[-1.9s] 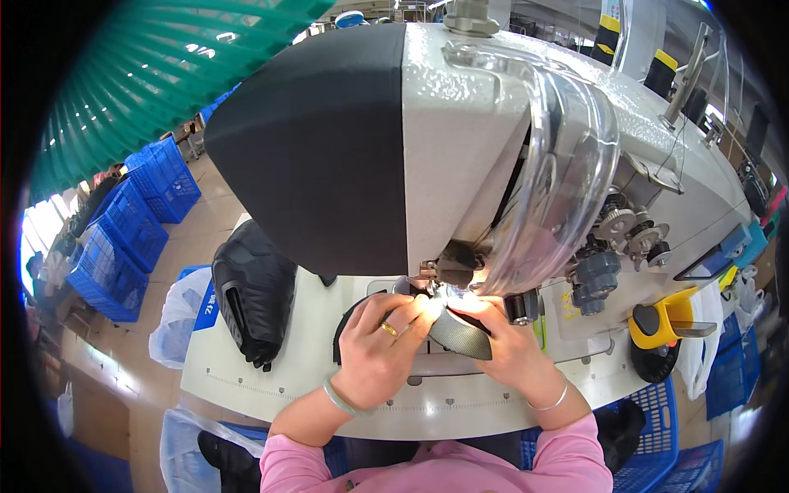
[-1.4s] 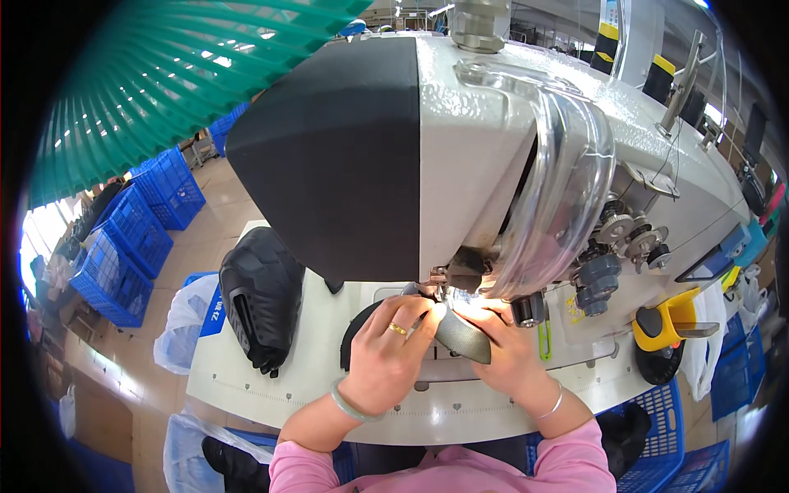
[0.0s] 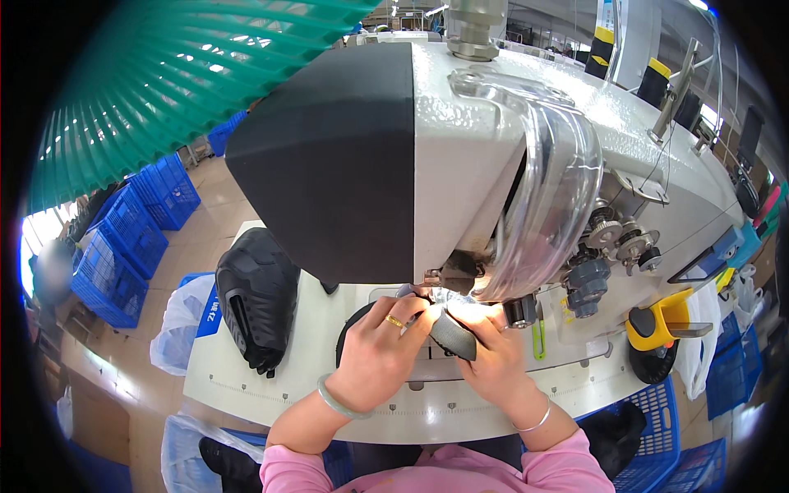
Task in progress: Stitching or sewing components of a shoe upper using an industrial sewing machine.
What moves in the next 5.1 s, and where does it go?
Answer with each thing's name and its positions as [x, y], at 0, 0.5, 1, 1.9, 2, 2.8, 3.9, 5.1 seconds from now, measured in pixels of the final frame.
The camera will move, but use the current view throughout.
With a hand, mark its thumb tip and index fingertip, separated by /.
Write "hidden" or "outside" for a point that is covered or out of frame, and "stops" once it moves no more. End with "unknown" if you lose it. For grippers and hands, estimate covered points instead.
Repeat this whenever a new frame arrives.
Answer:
left hand: [412, 334]/[430, 312] [424, 320]/[431, 304] [412, 338]/[431, 317] [422, 317]/[428, 302] [425, 313]/[427, 299] [414, 334]/[430, 314] [418, 314]/[426, 300] [412, 324]/[422, 305]
right hand: [459, 343]/[447, 324] [441, 345]/[441, 324] [463, 350]/[454, 334] [444, 343]/[440, 318] [442, 343]/[438, 317] [459, 350]/[450, 334] [443, 343]/[441, 321] [459, 350]/[450, 324]

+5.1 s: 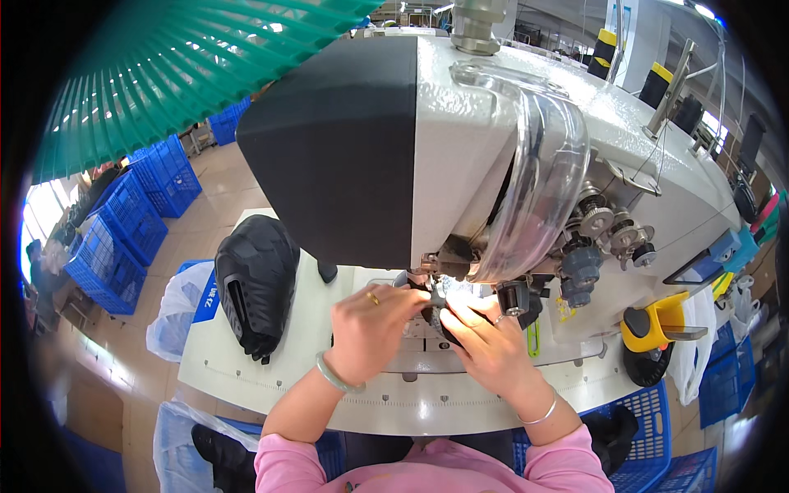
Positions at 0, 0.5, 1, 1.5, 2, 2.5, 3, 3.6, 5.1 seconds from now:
black shoe upper with toe strip: [444, 311] [444, 314] [445, 311] [447, 306] [453, 306] [470, 312] [474, 311] [479, 311] [450, 301]
right hand: [455, 344]/[446, 316] [454, 343]/[447, 316] [446, 341]/[446, 314] [440, 340]/[442, 315] [444, 339]/[449, 314] [445, 334]/[449, 295] [443, 329]/[456, 287] [447, 323]/[454, 286] [445, 290]/[453, 271]

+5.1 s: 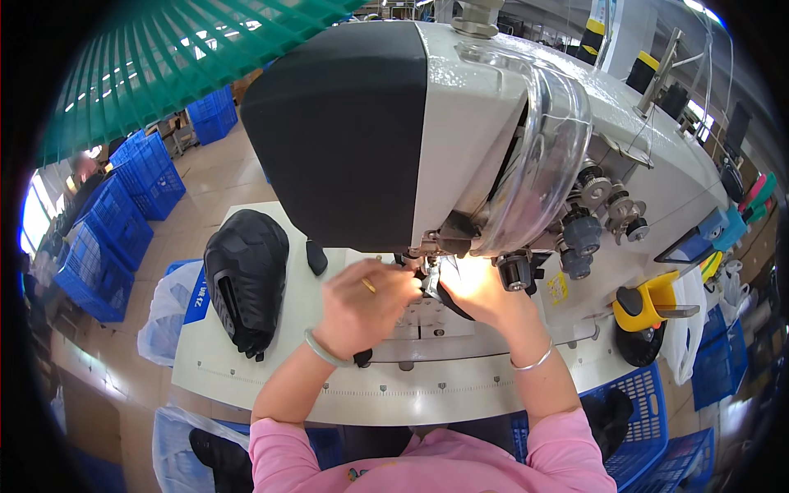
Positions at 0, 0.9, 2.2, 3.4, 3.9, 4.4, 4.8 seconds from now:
black shoe upper with toe strip: [441, 286] [420, 273] [400, 370] [443, 391] [451, 397] [446, 402] [443, 404]
green thread snips: [525, 314] [525, 314] [525, 314] [525, 314] [525, 314] [498, 366] [462, 380]
left hand: [406, 291]/[412, 280] [395, 255]/[398, 256] [384, 318]/[374, 312] [425, 366]/[434, 337] [441, 391]/[443, 365] [431, 371]/[430, 367] [429, 368]/[426, 366]
right hand: [436, 276]/[443, 257] [457, 296]/[445, 264] [404, 324]/[390, 308] [472, 340]/[468, 342] [517, 332]/[532, 311] [500, 373]/[503, 376] [465, 393]/[479, 388]

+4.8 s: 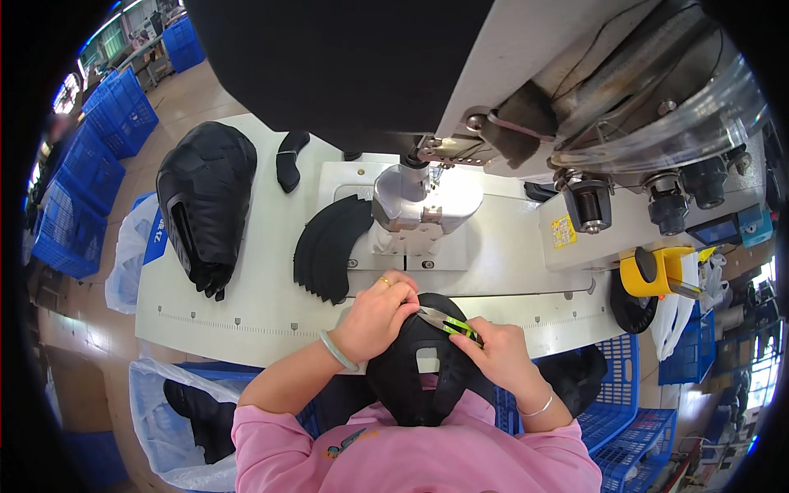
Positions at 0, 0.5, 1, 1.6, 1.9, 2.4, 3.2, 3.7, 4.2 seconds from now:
black shoe upper with toe strip: [424, 345] [423, 345] [422, 347] [422, 345] [416, 348] [363, 341] [199, 203] [218, 206] [198, 213]
green thread snips: [451, 324] [452, 317] [522, 278] stops
black shoe upper: [631, 307] [631, 307] [631, 307] [631, 307] [631, 307] [631, 307] [631, 307] [626, 311] [589, 330]
curved black fabric strip: [330, 244] [330, 244] [330, 244] [330, 244] [330, 244] [330, 244] [330, 244] [330, 244] [347, 240]
left hand: [413, 307]/[410, 304] [409, 302]/[405, 300] [415, 346]/[403, 297] [416, 353]/[405, 301] [409, 351]/[407, 308] [345, 340]/[337, 297] [144, 188]/[143, 170] [223, 198]/[222, 164] [352, 240]/[351, 202]
right hand: [452, 339]/[467, 333] [450, 336]/[465, 329] [456, 329]/[463, 304] [445, 334]/[445, 328] [456, 328]/[441, 315] [408, 347]/[397, 326] [650, 309]/[652, 308] [646, 323]/[652, 318] [604, 327]/[616, 308]

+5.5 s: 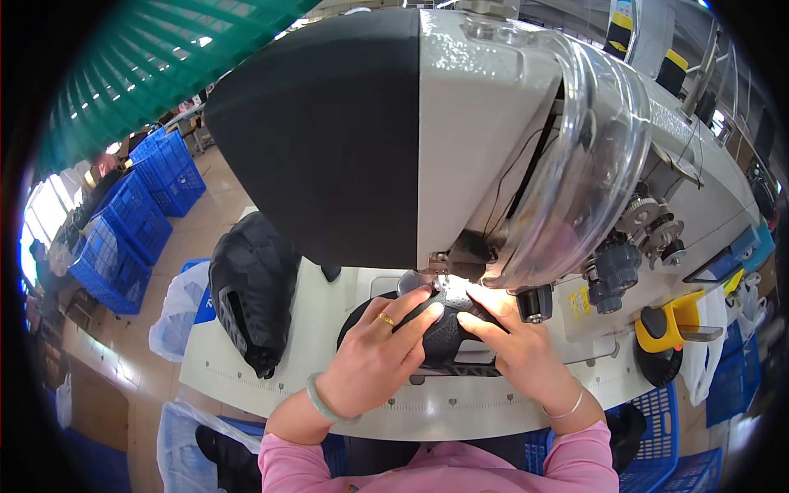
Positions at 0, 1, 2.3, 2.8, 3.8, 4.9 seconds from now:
black shoe upper: [454, 330] [457, 332] [468, 323] [471, 322] [470, 309] [473, 311]
curved black fabric strip: hidden [388, 393] [401, 375] [409, 374] [446, 345] [458, 345]
left hand: [415, 338]/[439, 308] [417, 328]/[434, 308] [418, 318]/[430, 299] [421, 323]/[428, 301] [400, 338]/[434, 313] [416, 329]/[432, 313]
right hand: [492, 346]/[463, 319] [497, 339]/[463, 317] [457, 337]/[459, 305] [464, 329]/[462, 298] [481, 307]/[464, 279] [466, 351]/[459, 328]

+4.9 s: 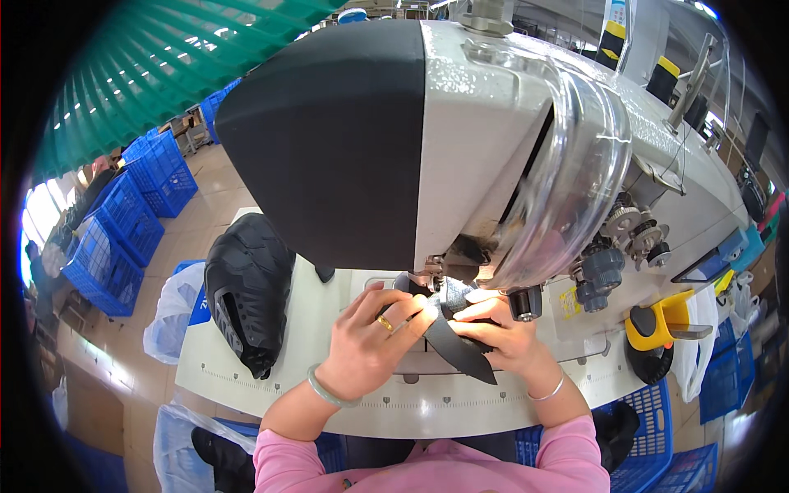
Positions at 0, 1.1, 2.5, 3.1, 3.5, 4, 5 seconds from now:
curved black fabric strip: [451, 344] [456, 330] [453, 329] [441, 307] [450, 323] [449, 326] [446, 334]
left hand: [410, 329]/[426, 313] [410, 319]/[426, 304] [412, 329]/[428, 307] [410, 314]/[418, 298] [410, 326]/[426, 306] [410, 325]/[428, 303] [410, 336]/[425, 311]
right hand: [459, 350]/[452, 327] [462, 335]/[443, 311] [467, 335]/[451, 307] [457, 340]/[443, 314] [461, 348]/[444, 323] [457, 341]/[446, 317] [454, 355]/[460, 348]

